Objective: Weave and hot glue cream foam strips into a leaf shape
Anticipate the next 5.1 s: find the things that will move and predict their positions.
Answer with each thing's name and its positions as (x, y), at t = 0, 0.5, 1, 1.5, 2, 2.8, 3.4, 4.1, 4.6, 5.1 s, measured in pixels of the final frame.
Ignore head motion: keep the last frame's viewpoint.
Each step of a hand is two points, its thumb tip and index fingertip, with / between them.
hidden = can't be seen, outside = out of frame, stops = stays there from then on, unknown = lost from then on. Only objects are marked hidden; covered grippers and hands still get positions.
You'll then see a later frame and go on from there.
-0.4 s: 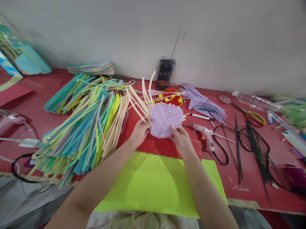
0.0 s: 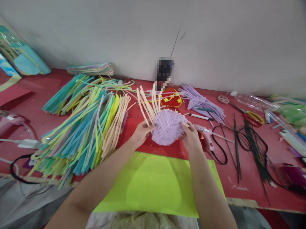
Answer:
cream and purple woven leaf: (167, 126) (166, 130) (166, 130) (166, 132) (165, 133) (167, 130) (166, 132) (166, 134) (168, 133) (166, 128)
left hand: (158, 126)/(156, 124) (155, 123)/(154, 121) (156, 124)/(154, 121) (152, 120)/(152, 119) (152, 120)/(152, 112) (142, 114)/(149, 118) (153, 120)/(152, 116) (153, 120)/(153, 118) (157, 125)/(155, 117) (159, 126)/(157, 122)

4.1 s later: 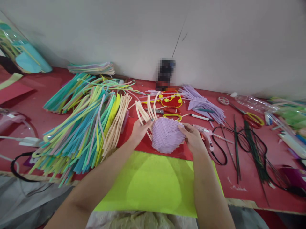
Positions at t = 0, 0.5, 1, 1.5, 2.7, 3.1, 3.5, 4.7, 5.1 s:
cream and purple woven leaf: (166, 134) (169, 133) (167, 128) (163, 128) (169, 111) (165, 120) (169, 117) (165, 122) (164, 122)
left hand: (154, 120)/(154, 118) (158, 124)/(156, 117) (159, 126)/(158, 121) (155, 121)/(155, 117) (147, 122)/(164, 122) (161, 135)/(172, 130) (154, 121)/(151, 109) (158, 125)/(156, 120) (155, 120)/(153, 119)
right hand: (179, 126)/(178, 125) (181, 125)/(182, 124) (182, 124)/(183, 120) (178, 126)/(181, 121) (155, 137)/(163, 123) (173, 126)/(172, 124) (182, 123)/(182, 120) (178, 124)/(175, 123) (186, 122)/(184, 122)

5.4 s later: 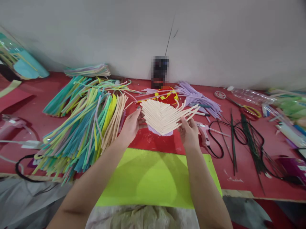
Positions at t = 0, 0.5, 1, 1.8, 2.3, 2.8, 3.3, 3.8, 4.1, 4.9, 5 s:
cream and purple woven leaf: (161, 116) (168, 108) (161, 118) (153, 126) (152, 125) (152, 125) (152, 126) (154, 127) (154, 127) (151, 120) (150, 119)
left hand: (142, 108)/(145, 113) (141, 96)/(148, 102) (150, 115)/(146, 107) (142, 129)/(138, 116) (160, 135)/(158, 123) (160, 136)/(159, 125) (158, 133)/(158, 125) (139, 122)/(139, 116) (140, 122)/(141, 118) (138, 116)/(134, 109) (137, 116)/(133, 109)
right hand: (182, 118)/(184, 119) (190, 118)/(190, 114) (183, 118)/(184, 118) (173, 122)/(175, 123) (176, 122)/(177, 124) (194, 116)/(194, 120) (197, 115)/(195, 117) (196, 116)/(193, 117) (195, 116)/(193, 117) (195, 116)/(202, 106) (195, 116)/(199, 108)

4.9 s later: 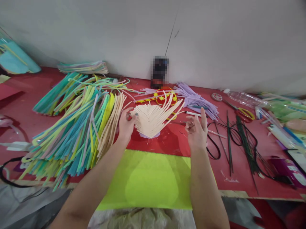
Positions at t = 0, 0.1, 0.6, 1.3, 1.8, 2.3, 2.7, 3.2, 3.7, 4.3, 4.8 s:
left hand: (137, 116)/(133, 109) (136, 116)/(132, 109) (137, 119)/(136, 111) (154, 147)/(156, 133) (152, 146)/(158, 133) (152, 145)/(158, 133) (153, 146)/(158, 136) stops
right hand: (195, 117)/(202, 108) (195, 117)/(199, 109) (192, 118)/(191, 116) (166, 135)/(160, 131) (165, 137)/(159, 134) (165, 136)/(159, 133) (165, 135)/(159, 132) (167, 133)/(163, 130) (166, 135)/(163, 133) (166, 135)/(161, 132) (165, 136)/(159, 134)

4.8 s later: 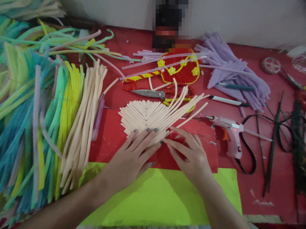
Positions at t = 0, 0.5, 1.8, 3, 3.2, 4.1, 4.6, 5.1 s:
cream and purple woven leaf: (146, 120) (146, 120) (146, 120) (149, 122) (150, 120) (153, 124) (160, 115) (139, 84)
left hand: (152, 160)/(161, 143) (152, 160)/(161, 143) (150, 158)/(161, 144) (127, 132)/(124, 116) (126, 130)/(112, 105) (142, 135)/(135, 119) (141, 119)/(144, 113) (123, 97)/(126, 87)
right hand: (173, 145)/(163, 141) (173, 146)/(162, 140) (177, 143)/(169, 138) (175, 145)/(169, 140) (175, 145)/(169, 140) (236, 137)/(242, 133) (238, 138)/(239, 137) (188, 107)/(181, 100)

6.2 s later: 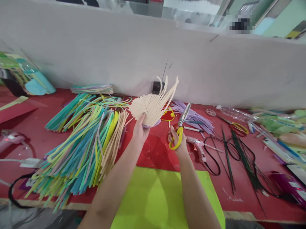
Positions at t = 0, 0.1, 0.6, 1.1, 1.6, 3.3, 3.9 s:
cream and purple woven leaf: (149, 109) (151, 107) (153, 104) (156, 106) (152, 104) hidden (149, 104)
scissors with yellow and red handles: (180, 127) (178, 127) (169, 133) (170, 133) (168, 132) (161, 137) (165, 135)
left hand: (144, 114)/(145, 109) (148, 111)/(146, 105) (151, 108)/(147, 102) (157, 111)/(153, 106) (147, 114)/(149, 110) unknown
right hand: (172, 126)/(173, 132) (172, 127)/(171, 132) (162, 134)/(164, 140) (165, 133)/(166, 140) (163, 134)/(164, 140) (159, 140)/(163, 138) (160, 138)/(165, 140)

